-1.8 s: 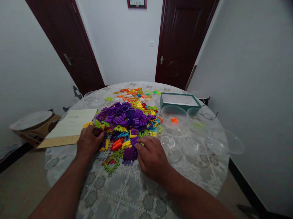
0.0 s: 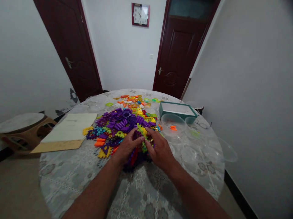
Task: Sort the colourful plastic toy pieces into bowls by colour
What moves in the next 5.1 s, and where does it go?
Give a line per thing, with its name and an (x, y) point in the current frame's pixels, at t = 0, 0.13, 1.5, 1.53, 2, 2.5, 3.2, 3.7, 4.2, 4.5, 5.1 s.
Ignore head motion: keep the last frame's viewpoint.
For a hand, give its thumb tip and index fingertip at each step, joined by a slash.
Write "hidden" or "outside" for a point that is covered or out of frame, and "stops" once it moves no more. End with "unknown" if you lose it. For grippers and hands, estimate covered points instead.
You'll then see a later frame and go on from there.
orange ridged toy piece: (173, 128) (173, 128) (173, 128) (173, 128) (173, 128) (178, 135) (188, 149) (186, 152) stops
red square toy piece: (134, 158) (134, 158) (143, 186) (143, 186) (143, 186) (143, 186) (143, 186) (143, 187) (166, 145) (166, 146) (165, 149)
yellow ridged toy piece: (143, 131) (143, 131) (173, 123) (167, 125) stops
lime green square toy piece: (140, 127) (139, 128) (134, 125) (133, 125) (132, 124) (132, 124) (131, 126) (133, 125) (135, 125) (144, 131) (150, 133)
purple toy pieces: (137, 135) (137, 135) (131, 131) (130, 131) (130, 130) (130, 130) (130, 131) (130, 130) (132, 131) (138, 136) (139, 136)
left hand: (145, 137)/(142, 134) (145, 138)/(143, 134) (138, 130)/(133, 132) (138, 130)/(133, 132) (138, 129)/(133, 131) (138, 129)/(133, 131) (137, 130)/(134, 130) (136, 128)/(134, 130) (139, 131)/(137, 132) (145, 137)/(145, 136) (146, 137)/(145, 140)
right hand: (147, 141)/(144, 131) (146, 142)/(143, 129) (181, 121)/(178, 116) (180, 122)/(177, 117) (177, 124)/(174, 123) unknown

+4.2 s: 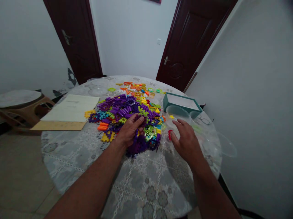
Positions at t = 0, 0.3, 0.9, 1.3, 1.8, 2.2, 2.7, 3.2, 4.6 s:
lime green square toy piece: (143, 112) (152, 120) (158, 123) (155, 123) (193, 114) (200, 115) (194, 127) stops
purple toy pieces: (138, 118) (144, 124) (144, 124) (143, 124) (140, 122) (140, 121) (140, 120) (136, 118) (149, 122)
left hand: (147, 118)/(142, 119) (152, 126)/(152, 124) (153, 126)/(150, 128) (153, 126)/(151, 127) (151, 122)/(150, 122) (150, 121)/(148, 122) (147, 119)/(145, 120) (141, 115)/(142, 117) (151, 125)/(150, 122)
right hand: (173, 132)/(171, 121) (160, 125)/(156, 117) (163, 122)/(161, 119) (157, 126)/(159, 120) (196, 111)/(198, 108) (203, 113)/(204, 111) (202, 113)/(202, 108) (139, 142)/(137, 131) (154, 125)/(149, 122)

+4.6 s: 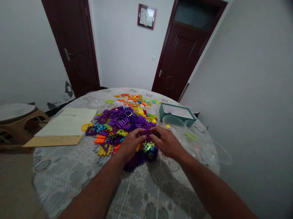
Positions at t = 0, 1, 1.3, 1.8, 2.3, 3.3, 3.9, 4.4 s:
purple toy pieces: (146, 133) (169, 119) (174, 115) stops
yellow ridged toy piece: (138, 147) (142, 140) (147, 147) (178, 126) (173, 130) stops
left hand: (149, 136)/(148, 133) (143, 140)/(144, 128) (148, 145)/(151, 131) (141, 132)/(142, 127) (129, 125)/(129, 123) (127, 173)/(116, 147) (127, 170)/(124, 147) (132, 164)/(129, 145)
right hand: (151, 136)/(147, 134) (163, 127)/(159, 123) (147, 149)/(140, 143) (184, 125)/(182, 116) (134, 156)/(132, 154) (139, 158)/(135, 146) (137, 154)/(133, 146) (136, 153)/(132, 146)

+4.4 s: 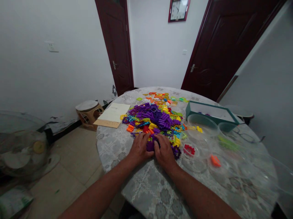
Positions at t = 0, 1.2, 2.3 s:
dark purple square toy piece: (151, 145) (154, 144) (155, 140)
left hand: (153, 151)/(151, 134) (157, 151)/(157, 133) (155, 143)/(158, 137)

